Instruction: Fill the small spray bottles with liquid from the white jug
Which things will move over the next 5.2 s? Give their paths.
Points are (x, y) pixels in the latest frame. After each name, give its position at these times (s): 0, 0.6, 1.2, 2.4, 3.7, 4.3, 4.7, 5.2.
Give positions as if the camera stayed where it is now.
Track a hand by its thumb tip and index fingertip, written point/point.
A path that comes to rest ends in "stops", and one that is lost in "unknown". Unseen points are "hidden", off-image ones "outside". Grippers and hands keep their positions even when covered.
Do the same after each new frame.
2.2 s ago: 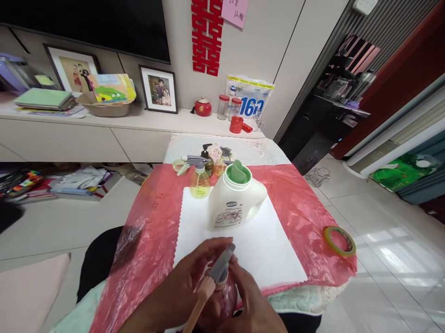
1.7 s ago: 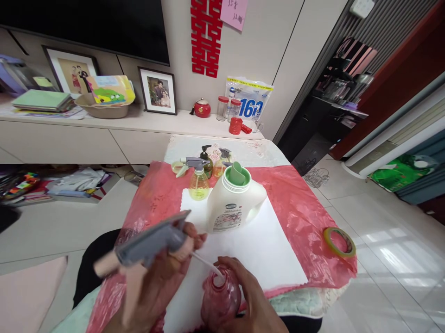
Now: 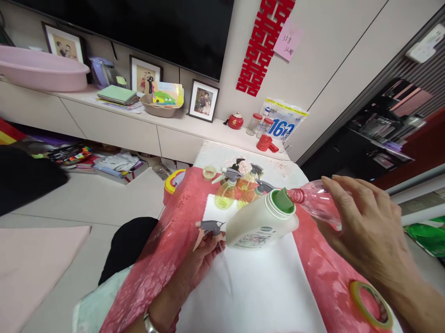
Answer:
pink translucent spray bottle: (320, 202) (319, 198) (322, 192) (338, 182) (294, 293) (253, 297) (245, 293) (239, 300)
grey and pink spray head: (211, 228) (211, 228) (211, 228) (210, 228) (186, 219) (184, 225) (216, 248) (217, 247)
left hand: (217, 237)/(217, 228) (218, 237)/(217, 229) (218, 237)/(217, 230) (218, 238)/(217, 228) (201, 226)/(198, 222) (203, 234)/(197, 225) (231, 264)/(227, 244) (230, 264)/(230, 249)
right hand: (324, 206)/(324, 182) (334, 202)/(326, 178) (342, 203)/(329, 177) (339, 191)/(317, 173) (290, 302)/(293, 263) (252, 305)/(256, 266) (236, 303)/(252, 261) (232, 308)/(243, 266)

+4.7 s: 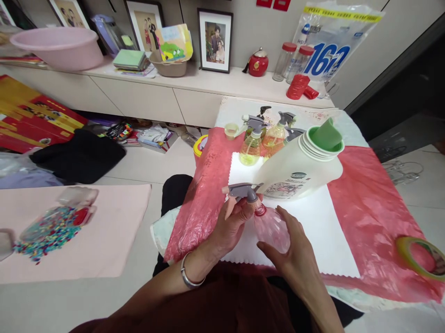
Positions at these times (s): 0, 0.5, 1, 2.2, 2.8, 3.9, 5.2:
pink translucent spray bottle: (272, 231) (266, 236) (264, 243) (259, 240) (257, 233) stops
grey and pink spray head: (241, 192) (242, 193) (242, 193) (234, 189) (231, 179) (236, 186) (247, 186)
left hand: (257, 205)/(253, 191) (256, 205)/(256, 195) (257, 207)/(257, 196) (253, 196)/(253, 195) (247, 191)/(244, 181) (250, 198)/(254, 192) (252, 196)/(255, 193)
right hand: (263, 237)/(279, 208) (259, 239)/(270, 212) (279, 236)/(264, 217) (271, 225)/(255, 216) (267, 227)/(258, 211) (268, 226)/(258, 209) (266, 227)/(261, 208)

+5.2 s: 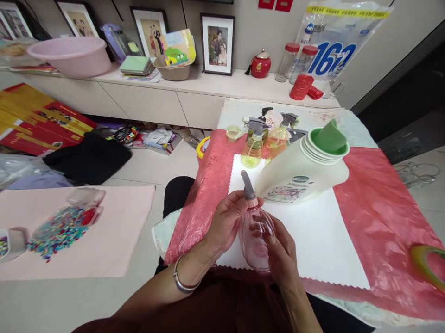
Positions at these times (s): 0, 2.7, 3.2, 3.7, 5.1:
pink translucent spray bottle: (258, 238) hidden (311, 148) stops
grey and pink spray head: (248, 189) (324, 128) stops
white jug with green spout: (305, 169) (305, 169) (305, 169) (300, 174) (343, 191)
left hand: (252, 200)/(255, 197) (239, 198)/(248, 194) stops

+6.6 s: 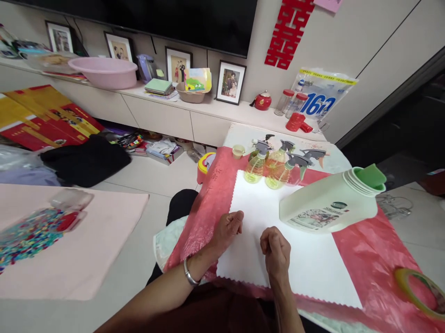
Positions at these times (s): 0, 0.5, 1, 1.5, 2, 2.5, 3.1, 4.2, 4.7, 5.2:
left hand: (242, 210)/(238, 231) (246, 209)/(238, 230) (247, 211)/(238, 230) (248, 211)/(238, 231) (248, 210)/(239, 231) (251, 209)/(240, 230) (249, 208)/(240, 228) (253, 209)/(241, 228) stops
right hand: (272, 230)/(262, 243) (271, 220)/(264, 241) (271, 221)/(264, 242) (271, 221)/(262, 242) (270, 219)/(261, 241) stops

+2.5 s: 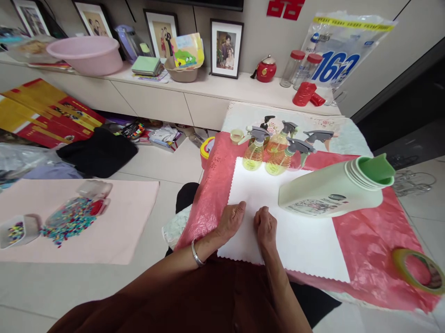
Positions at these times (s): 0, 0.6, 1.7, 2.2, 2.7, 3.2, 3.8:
grey and pale green spray head: (257, 134) (257, 134) (257, 134) (257, 134) (257, 134) (257, 134) (256, 143)
left hand: (245, 201)/(236, 218) (244, 199)/(236, 217) (247, 200)/(238, 217) (247, 202)/(238, 218) (247, 202)/(239, 219) (261, 170)/(240, 146) (257, 174)/(249, 151)

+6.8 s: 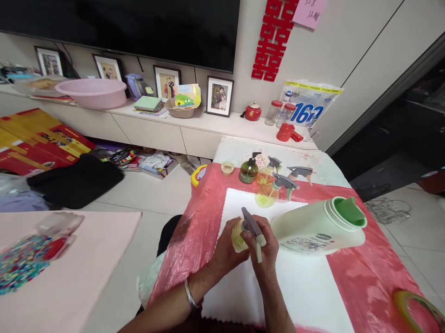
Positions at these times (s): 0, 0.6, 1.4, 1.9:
yellow translucent spray bottle: (239, 237) (240, 238) (246, 239) (249, 242)
grey and pale green spray head: (253, 228) (250, 228) (324, 185) (240, 200)
left hand: (253, 243)/(247, 225) (254, 246)/(249, 223) (252, 255)/(244, 221) (253, 259)/(247, 226)
right hand: (244, 230)/(247, 221) (246, 231)/(247, 218) (288, 190)/(293, 176) (238, 199)/(243, 200)

